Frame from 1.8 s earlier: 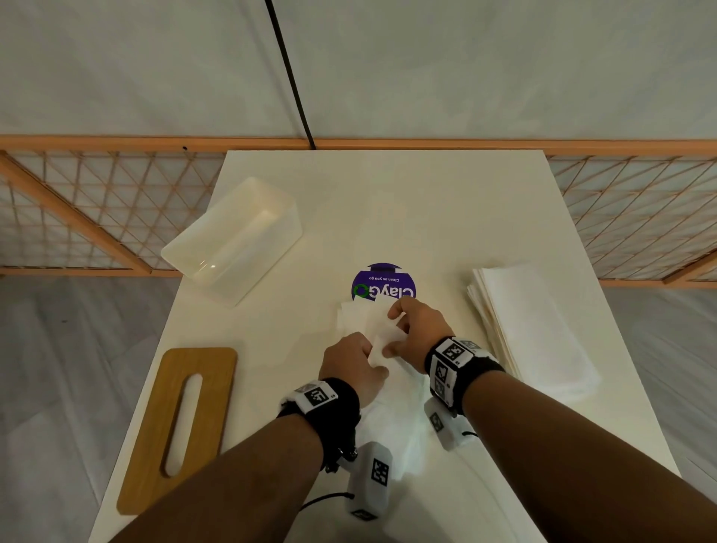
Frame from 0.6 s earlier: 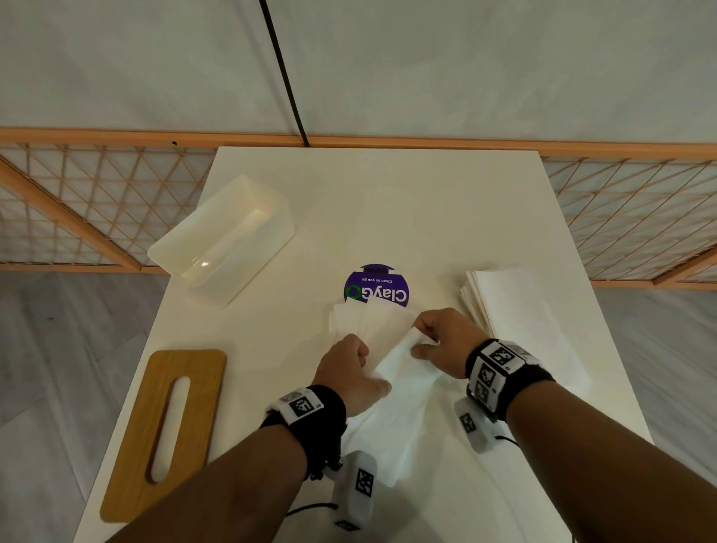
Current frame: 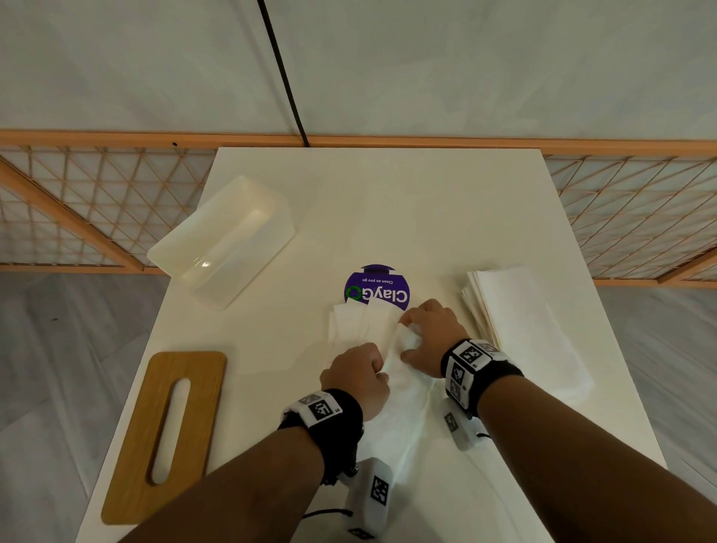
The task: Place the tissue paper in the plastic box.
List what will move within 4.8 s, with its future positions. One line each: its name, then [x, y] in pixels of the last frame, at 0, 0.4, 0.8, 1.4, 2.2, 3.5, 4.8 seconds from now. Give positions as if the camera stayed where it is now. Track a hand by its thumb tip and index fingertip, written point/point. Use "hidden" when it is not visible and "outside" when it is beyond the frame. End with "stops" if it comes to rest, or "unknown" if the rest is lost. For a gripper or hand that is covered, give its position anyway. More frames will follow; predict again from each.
bunch of white tissue sheets: [398, 394] [393, 398] [383, 398] [381, 348] [392, 331] [545, 327] [537, 324]
left hand: [381, 368]/[377, 370] [386, 378]/[372, 367] [366, 381]/[354, 379] [384, 329]/[380, 315] [384, 328]/[378, 307] [555, 330]/[521, 352] [517, 356]/[479, 329]
right hand: [400, 354]/[400, 323] [393, 345]/[393, 329] [378, 363]/[385, 322] [379, 305]/[398, 282] [396, 326]/[412, 293] [529, 327]/[550, 331] [527, 341]/[543, 341]

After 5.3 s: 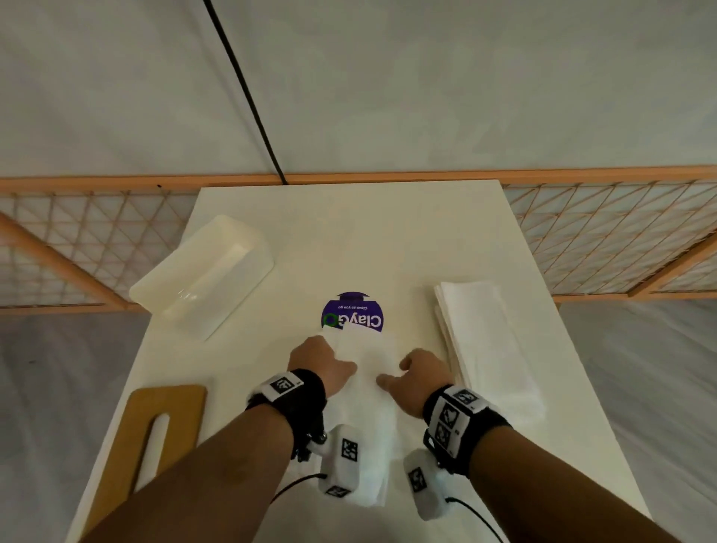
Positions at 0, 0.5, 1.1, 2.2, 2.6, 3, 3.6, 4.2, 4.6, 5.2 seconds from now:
bunch of white tissue sheets: [362, 403] [349, 409] [352, 410] [351, 408] [354, 405] [353, 393] [352, 393] [362, 372] [378, 316] [349, 427]
left hand: [352, 364]/[332, 360] [346, 385]/[331, 383] [353, 384]/[341, 379] [354, 382]/[342, 377] [334, 366]/[348, 359] [335, 368]/[347, 364] [337, 356]/[344, 366] [356, 388]/[349, 384] [293, 360]/[299, 369] [339, 428]/[329, 417]
right hand: [376, 375]/[399, 371] [368, 376]/[387, 374] [363, 352]/[359, 332] [371, 359]/[364, 338] [364, 359]/[360, 334] [364, 340]/[367, 336] [366, 335]/[368, 335] [372, 343]/[373, 335] [403, 272]/[410, 267] [364, 381]/[376, 373]

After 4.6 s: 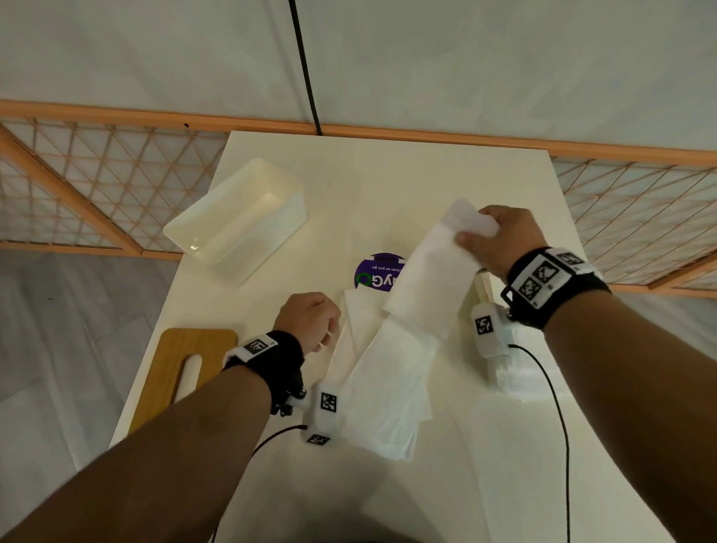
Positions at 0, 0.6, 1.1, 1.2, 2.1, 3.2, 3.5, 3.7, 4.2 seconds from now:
bunch of white tissue sheets: [435, 274] [392, 383] [397, 374] [399, 373] [395, 286] stops
left hand: [331, 314]/[336, 324] [373, 384]/[364, 373] [392, 358]/[369, 344] [385, 354]/[371, 351] [401, 297]/[394, 269] [388, 296]/[384, 276] [376, 290]/[388, 270] [387, 293]/[383, 274] [397, 295]/[390, 287]
right hand: [456, 234]/[465, 229] [399, 342]/[410, 335] [405, 335]/[422, 336] [404, 333]/[421, 335] [397, 307]/[407, 285] [396, 290]/[409, 269] [396, 291]/[407, 272] [395, 287]/[404, 272] [397, 289]/[400, 276]

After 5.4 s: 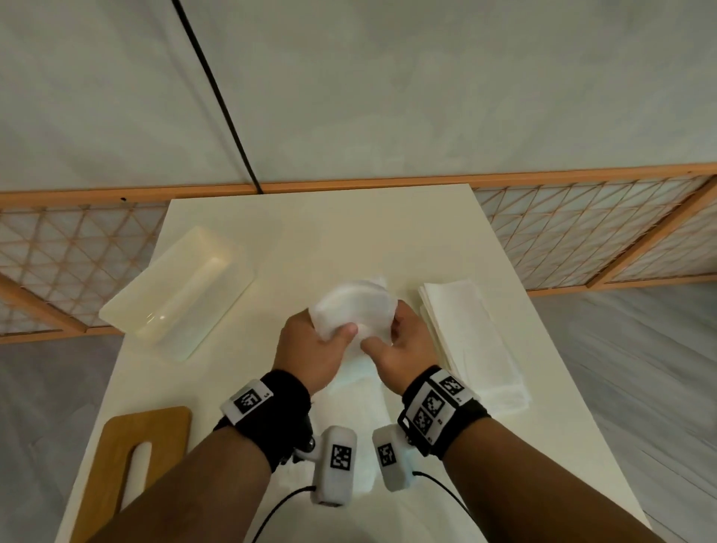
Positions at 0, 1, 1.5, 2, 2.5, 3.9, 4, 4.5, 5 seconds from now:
bunch of white tissue sheets: [355, 317] [477, 333] [461, 325] stops
bunch of white tissue sheets: hidden [352, 399] [352, 399] [346, 404] [351, 392] [358, 382] [360, 375] [353, 397] [352, 394]
left hand: [351, 326]/[347, 323] [473, 341]/[434, 349] [312, 369]/[295, 368] [332, 381]/[320, 386] [336, 406]/[330, 385] [341, 343]/[332, 368] [365, 375]/[355, 377] [349, 416]/[331, 420] [348, 389]/[322, 391]
right hand: [364, 338]/[366, 313] [477, 345]/[489, 342] [369, 367]/[387, 349] [350, 382]/[379, 347] [350, 325]/[347, 327] [348, 335]/[348, 338] [350, 327]/[351, 331] [343, 338]/[346, 336] [336, 355]/[343, 330]

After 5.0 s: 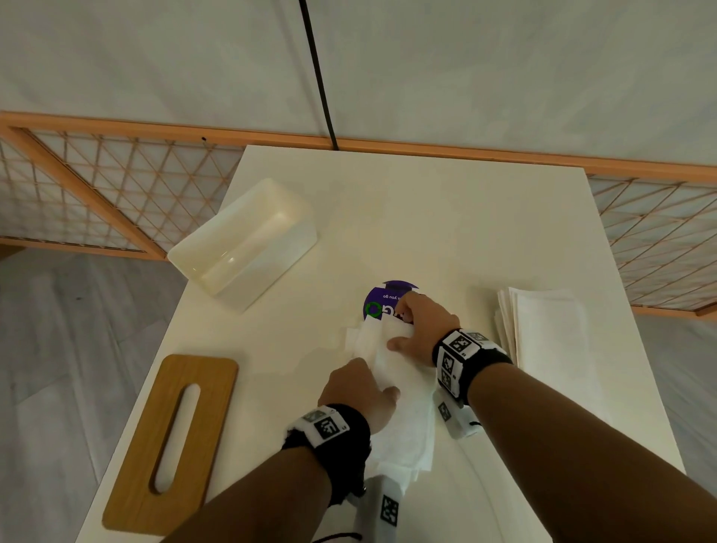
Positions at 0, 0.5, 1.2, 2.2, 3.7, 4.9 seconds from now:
bunch of white tissue sheets: [401, 394] [407, 394] [407, 394] [379, 400] [383, 418] [382, 420]
left hand: [396, 385]/[368, 378] [390, 383]/[374, 359] [399, 385]/[390, 384] [365, 371]/[348, 361] [363, 442]/[355, 444] [374, 381]/[363, 377]
right hand: [389, 343]/[400, 317] [394, 340]/[392, 301] [402, 351]/[388, 309] [371, 333]/[374, 310] [412, 371]/[426, 364] [385, 355]/[376, 335]

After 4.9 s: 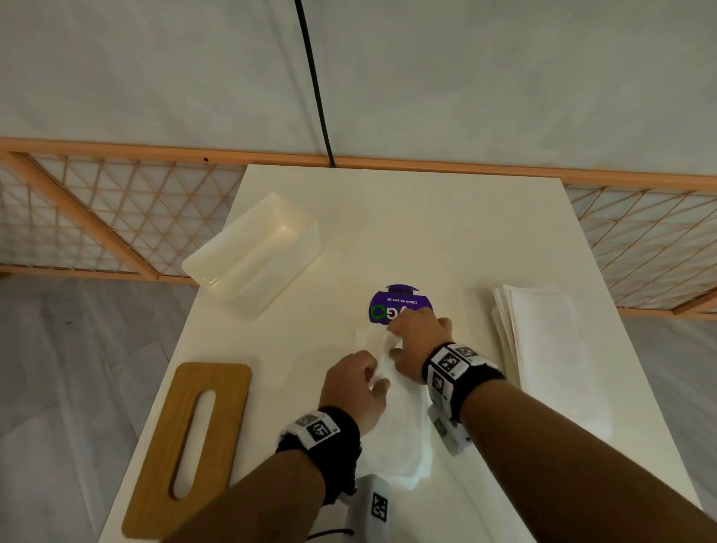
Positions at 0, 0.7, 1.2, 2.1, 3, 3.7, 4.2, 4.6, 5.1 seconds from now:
bunch of white tissue sheets: [398, 410] [394, 407] [395, 407] [406, 394] [385, 371] [409, 304] [410, 311] [412, 316] [407, 335]
left hand: [385, 377]/[374, 373] [363, 363]/[356, 354] [370, 346]/[366, 351] [396, 406]/[394, 395] [386, 378]/[375, 357] [387, 319]/[370, 297] [399, 327]/[373, 295] [407, 333]/[384, 305] [400, 341]/[392, 317]
right hand: [394, 352]/[384, 334] [399, 356]/[396, 353] [391, 356]/[388, 337] [423, 359]/[420, 350] [388, 365]/[426, 353] [403, 320]/[429, 328] [406, 331]/[428, 295] [412, 327]/[432, 294] [416, 319]/[426, 311]

